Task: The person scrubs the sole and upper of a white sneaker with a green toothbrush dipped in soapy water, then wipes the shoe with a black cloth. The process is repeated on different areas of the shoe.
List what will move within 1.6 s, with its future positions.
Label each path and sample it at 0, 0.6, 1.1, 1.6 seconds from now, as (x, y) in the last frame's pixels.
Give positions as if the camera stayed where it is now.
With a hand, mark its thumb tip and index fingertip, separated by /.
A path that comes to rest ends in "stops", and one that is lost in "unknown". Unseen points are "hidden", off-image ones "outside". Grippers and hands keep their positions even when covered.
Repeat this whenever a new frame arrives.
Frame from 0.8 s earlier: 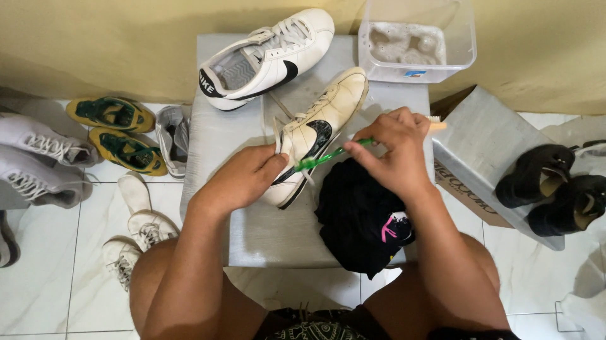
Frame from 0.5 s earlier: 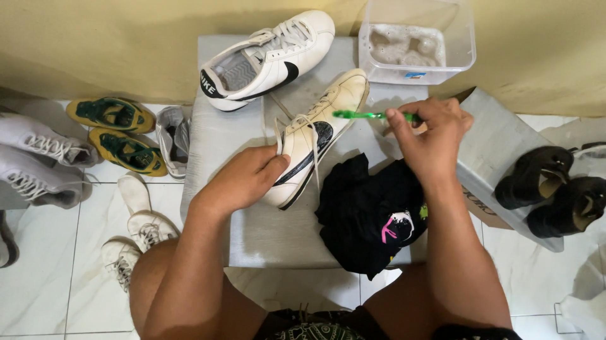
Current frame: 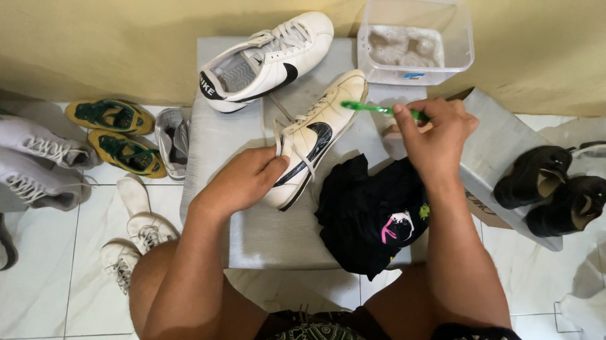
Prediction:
green toothbrush: (383, 110) (375, 113) (357, 125) (430, 41)
right hand: (395, 108)/(403, 114) (388, 113)/(393, 116) (368, 120)/(374, 125) (445, 91)/(454, 74)

